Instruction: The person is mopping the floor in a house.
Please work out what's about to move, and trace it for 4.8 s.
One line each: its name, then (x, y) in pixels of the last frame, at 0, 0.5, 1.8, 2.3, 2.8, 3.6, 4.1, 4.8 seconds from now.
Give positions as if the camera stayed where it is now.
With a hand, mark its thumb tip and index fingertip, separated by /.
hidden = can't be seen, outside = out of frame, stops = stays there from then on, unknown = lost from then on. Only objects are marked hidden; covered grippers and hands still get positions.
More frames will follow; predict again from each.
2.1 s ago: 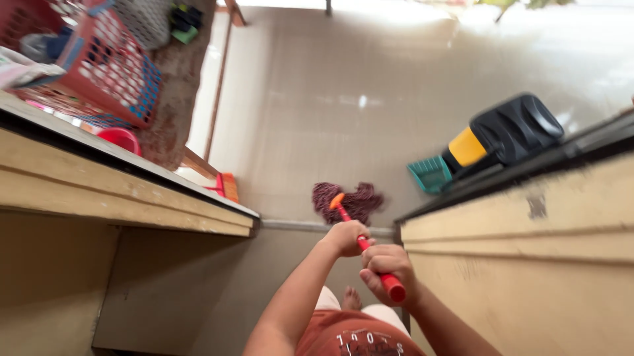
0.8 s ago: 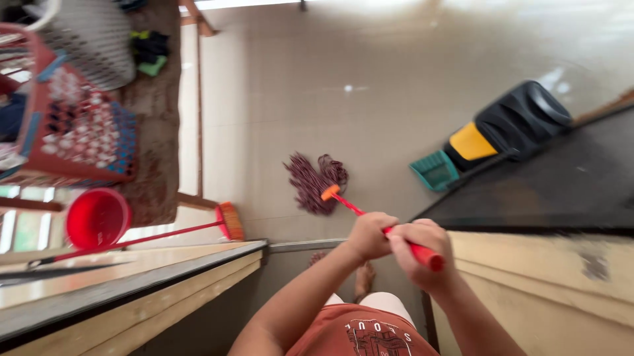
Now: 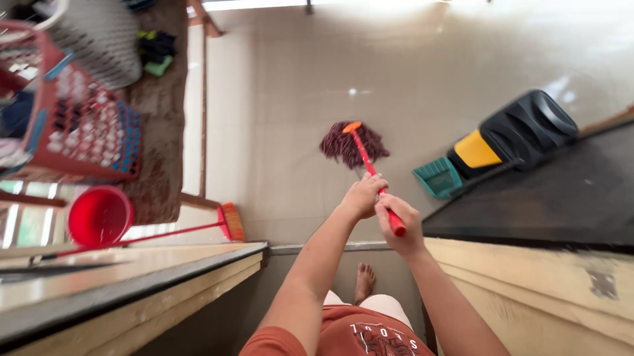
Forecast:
red-handled string mop: (364, 153) (322, 223) outside outside outside outside outside outside
left hand: (382, 199)/(387, 191) (354, 235)/(348, 235) outside outside outside outside outside outside
right hand: (379, 205)/(380, 204) (321, 270)/(333, 272) outside outside outside outside outside outside

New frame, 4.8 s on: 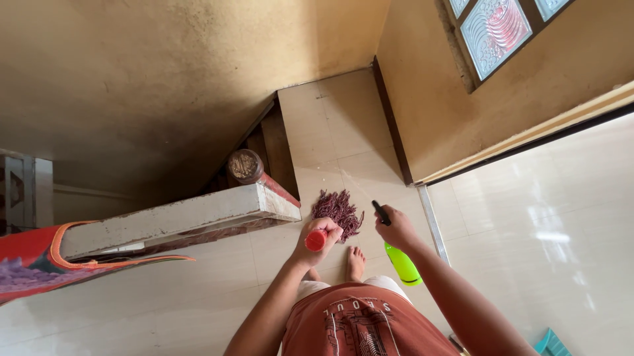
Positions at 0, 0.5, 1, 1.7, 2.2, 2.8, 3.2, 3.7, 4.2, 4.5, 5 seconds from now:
red-handled string mop: (331, 220) (331, 222) (330, 225) (342, 170) (335, 152) (349, 141) (360, 153) (315, 199) (275, 236) (274, 236) (276, 230)
green spray bottle with black trigger: (398, 257) (396, 253) (392, 248) (398, 234) (382, 202) (409, 209) (421, 210) (327, 184) (222, 203) (230, 198) (230, 191)
left hand: (340, 230)/(333, 238) (340, 230)/(328, 239) (342, 240)/(328, 245) (345, 172)/(342, 177) (350, 173)/(336, 178) (366, 159)/(351, 164) (379, 176)/(364, 184) (332, 219)/(318, 231) (290, 256)/(282, 264) (292, 258)/(284, 266) (293, 247)/(286, 253)
right hand: (379, 222)/(379, 218) (381, 221)/(381, 209) (381, 211)/(383, 207) (383, 202)/(384, 188) (371, 163)/(373, 158) (398, 169)/(398, 167) (405, 176)/(404, 171) (316, 190)/(309, 165) (200, 198)/(195, 181) (204, 194)/(198, 151) (247, 202)/(237, 150)

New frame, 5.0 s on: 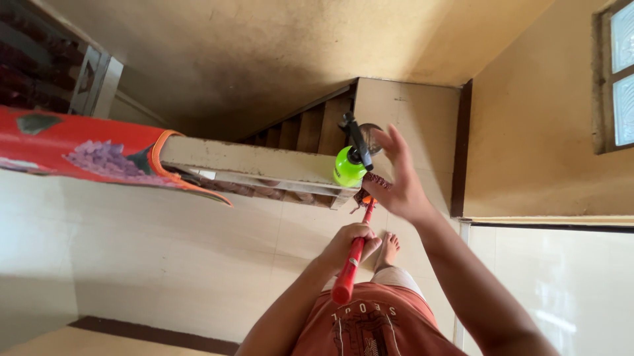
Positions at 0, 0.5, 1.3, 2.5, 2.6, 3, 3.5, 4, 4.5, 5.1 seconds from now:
red-handled string mop: (367, 218) (454, 197) (534, 186) (499, 171) (505, 170) (475, 103) (486, 99) (497, 111) (507, 88) (509, 124)
left hand: (379, 241)/(369, 244) (460, 246)/(455, 243) (542, 252)/(520, 247) (504, 222)/(484, 223) (510, 221)/(493, 221) (465, 155)/(455, 152) (485, 160)/(473, 161) (500, 172)/(484, 169) (497, 132)/(505, 116) (507, 159)/(506, 137)
right hand: (368, 181)/(392, 127) (592, 312)/(520, 288) (625, 286)/(616, 296) (576, 237)/(583, 244) (580, 239)/(591, 246) (495, 159)/(502, 163) (525, 152)/(527, 153) (544, 161)/(554, 165) (556, 122)/(558, 122) (609, 152)/(598, 151)

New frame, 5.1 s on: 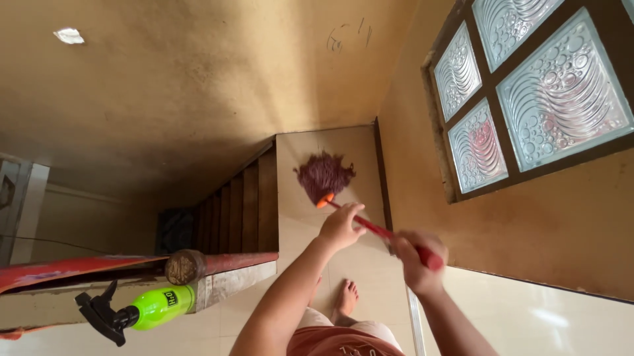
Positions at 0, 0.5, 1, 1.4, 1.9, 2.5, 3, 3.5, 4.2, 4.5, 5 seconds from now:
red-handled string mop: (339, 208) (320, 184) (330, 188) (375, 226) (359, 168) (388, 219) (376, 178) (294, 284) (274, 205) (273, 210) (260, 311)
left hand: (364, 230)/(361, 207) (335, 217)/(342, 199) (347, 224)/(344, 214) (396, 263)/(381, 265) (368, 212)/(369, 201) (413, 266)/(394, 266) (398, 228)/(385, 223) (349, 306)/(335, 315) (298, 251)/(294, 230) (301, 252)/(294, 238) outside
right hand: (402, 242)/(393, 243) (354, 251)/(354, 253) (336, 247)/(343, 252) (373, 306)/(385, 313) (365, 225)/(370, 230) (395, 303)/(406, 311) (387, 246)/(386, 247) (335, 345)/(329, 355) (277, 270)/(275, 270) (274, 268)/(274, 271) outside

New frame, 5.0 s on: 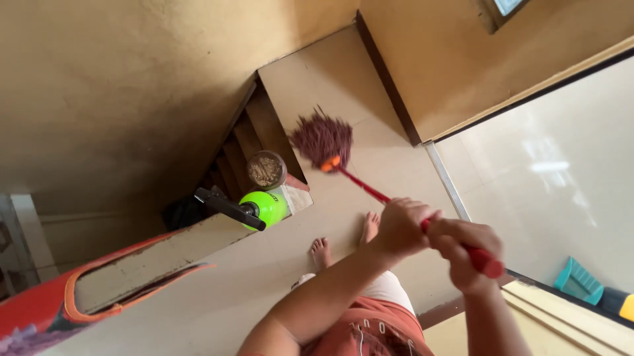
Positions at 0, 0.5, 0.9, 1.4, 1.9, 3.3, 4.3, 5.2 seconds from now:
red-handled string mop: (363, 186) (328, 128) (336, 125) (410, 248) (423, 206) (396, 295) (312, 340) (256, 312)
left hand: (441, 215)/(427, 225) (369, 175)/(363, 169) (360, 167)/(355, 154) (456, 301)/(433, 298) (436, 258)/(422, 258) (381, 351)/(373, 337) outside (268, 304)/(256, 304)
right hand: (440, 240)/(431, 242) (365, 195)/(366, 198) (355, 184)/(357, 187) (453, 339)/(449, 338) (428, 308)/(435, 311) outside outside (238, 228)/(248, 206)

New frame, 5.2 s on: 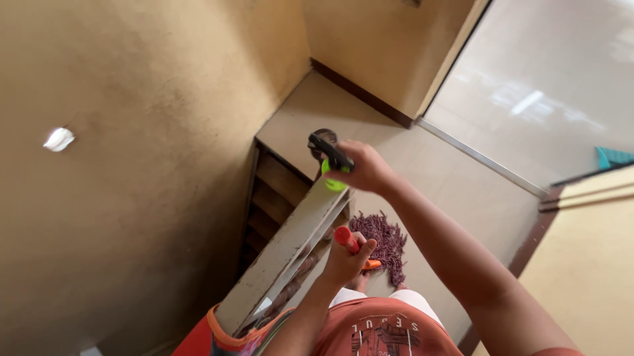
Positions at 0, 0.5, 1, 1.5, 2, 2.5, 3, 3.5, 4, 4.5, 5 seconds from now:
red-handled string mop: (369, 257) (418, 259) (488, 294) (463, 295) (468, 292) (441, 289) (397, 316) (366, 327) outside outside outside
green spray bottle with black trigger: (334, 170) (457, 265) outside outside outside outside outside outside outside outside outside
left hand: (374, 244)/(365, 253) (441, 284)/(422, 284) (518, 328)/(490, 322) (479, 301)/(456, 301) (486, 305)/(461, 301) (450, 297)/(435, 300) (408, 332)/(391, 334) (379, 355)/(364, 354) outside outside (373, 353)/outside
right hand: (328, 174)/(326, 156) (448, 256)/(455, 247) (499, 338)/(508, 322) (520, 354)/(531, 341) (508, 353)/(519, 336) outside/(512, 349) (456, 344)/(457, 317) outside outside outside outside

